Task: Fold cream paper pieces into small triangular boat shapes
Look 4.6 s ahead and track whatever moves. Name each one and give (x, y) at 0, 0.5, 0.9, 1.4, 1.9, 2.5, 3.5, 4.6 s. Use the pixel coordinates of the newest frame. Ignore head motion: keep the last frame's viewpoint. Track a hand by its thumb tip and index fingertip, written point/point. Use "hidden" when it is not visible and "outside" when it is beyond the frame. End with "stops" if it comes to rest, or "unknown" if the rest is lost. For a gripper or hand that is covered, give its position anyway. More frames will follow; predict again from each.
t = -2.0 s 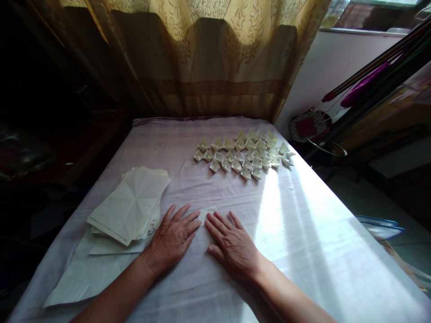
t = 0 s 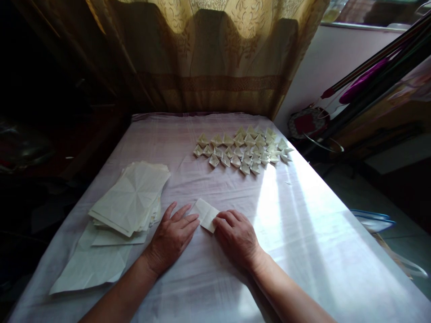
left hand: (194, 229)/(202, 224) (193, 232)/(203, 226) (190, 234)/(204, 225) (190, 234)/(204, 225) (193, 233)/(205, 225) (195, 232)/(206, 224) (195, 234)/(208, 225) (192, 220)/(195, 222)
right hand: (217, 224)/(212, 225) (212, 228)/(208, 225) (211, 218)/(212, 222) (210, 215)/(212, 219) (210, 214)/(212, 220) (212, 215)/(214, 217) (219, 216)/(219, 218) (213, 224)/(207, 215)

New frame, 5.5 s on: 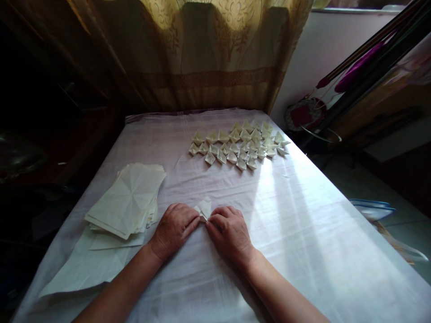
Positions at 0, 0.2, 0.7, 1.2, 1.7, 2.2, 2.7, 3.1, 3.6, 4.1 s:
left hand: (200, 218)/(198, 222) (199, 214)/(197, 217) (197, 215)/(200, 211) (198, 216)/(203, 213) (198, 215)/(202, 212) (201, 228)/(206, 218) (199, 228)/(208, 218) (199, 228)/(208, 217) (200, 231)/(208, 218) (190, 241)/(196, 223)
right hand: (208, 222)/(209, 226) (209, 219)/(209, 225) (209, 217)/(210, 222) (209, 217)/(210, 221) (209, 216)/(208, 218) stops

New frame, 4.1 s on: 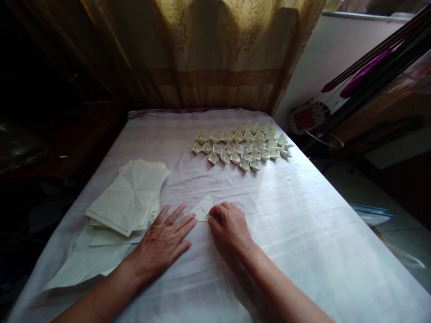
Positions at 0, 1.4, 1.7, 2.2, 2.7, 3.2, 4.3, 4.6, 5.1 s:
small folded cream paper: (203, 210) (206, 206) (207, 205) (206, 208) (207, 203) (212, 214) stops
left hand: (192, 240)/(198, 222) (206, 216)/(208, 217) (203, 215)/(209, 214) (199, 214)/(205, 209) (203, 213)/(200, 207) (197, 216)/(199, 205) (200, 214)/(197, 219) (200, 214)/(199, 220) (198, 215)/(195, 220)
right hand: (213, 218)/(210, 217) (219, 214)/(213, 214) (221, 212)/(212, 203) (213, 211)/(208, 210) (211, 214)/(202, 214) (208, 214)/(206, 193) stops

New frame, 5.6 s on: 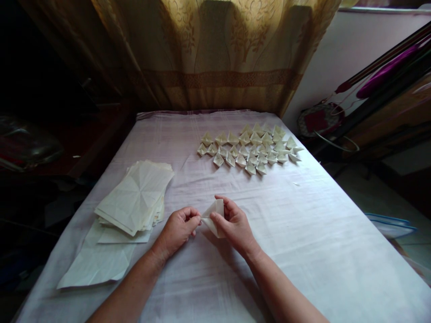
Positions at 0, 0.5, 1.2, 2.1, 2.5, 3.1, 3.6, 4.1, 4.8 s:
small folded cream paper: (213, 219) (214, 217) (213, 218) (219, 212) (221, 220) (218, 218) stops
left hand: (202, 218)/(200, 223) (202, 217)/(202, 221) (201, 216)/(200, 222) (214, 230)/(217, 213) (219, 234)/(220, 216) (209, 227)/(211, 225) (210, 223)/(213, 218) (211, 222)/(212, 222) (207, 217)/(210, 216)
right hand: (213, 215)/(213, 198) (214, 213)/(214, 197) (213, 213)/(213, 197) (219, 209)/(223, 192) (234, 211)/(230, 205) (229, 221)/(225, 217) (226, 222)/(223, 219) (223, 215)/(224, 218) (224, 210)/(225, 211)

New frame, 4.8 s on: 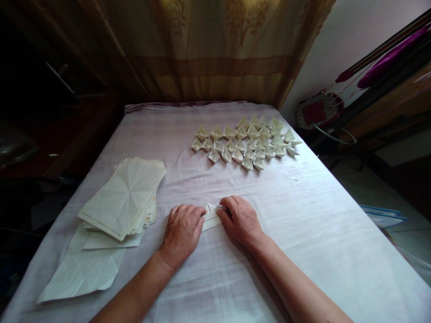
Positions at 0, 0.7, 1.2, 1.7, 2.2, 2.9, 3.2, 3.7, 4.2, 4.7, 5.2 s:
small folded cream paper: (211, 216) (209, 217) (214, 215) (216, 215) (218, 216) (211, 201) (199, 206) (201, 217) stops
left hand: (202, 217)/(205, 215) (196, 220)/(204, 220) (208, 225)/(215, 218) (211, 218)/(209, 218) (213, 212)/(215, 210) (207, 203)/(204, 199) (186, 209)/(196, 208) (191, 226)/(193, 227) (189, 219)/(188, 223) stops
right hand: (220, 208)/(221, 210) (216, 210)/(221, 209) (223, 206)/(223, 210) (227, 206)/(223, 208) (233, 205)/(226, 203) (219, 206)/(214, 195) (208, 207)/(205, 210) (211, 222)/(208, 220) (214, 210)/(215, 215) stops

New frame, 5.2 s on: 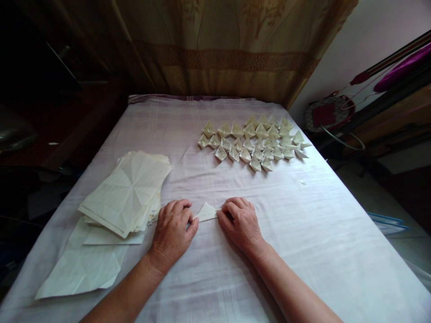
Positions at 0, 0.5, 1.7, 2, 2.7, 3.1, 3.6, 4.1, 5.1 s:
small folded cream paper: (207, 213) (206, 213) (208, 211) (207, 212) (207, 212) (212, 214) (216, 213) (210, 214) (208, 213)
left hand: (193, 218)/(191, 223) (193, 217)/(194, 215) (207, 215)/(201, 217) (196, 218)/(192, 220) (204, 215)/(202, 206) (206, 215)/(206, 209) (207, 218)/(213, 217) (209, 234)/(216, 224) (214, 235)/(218, 224)
right hand: (220, 210)/(222, 216) (220, 210)/(219, 212) (220, 211)/(223, 213) (221, 211)/(223, 213) (221, 211)/(223, 213) (221, 213)/(220, 207) (222, 217)/(218, 216) (221, 220)/(217, 219) (227, 219)/(221, 216)

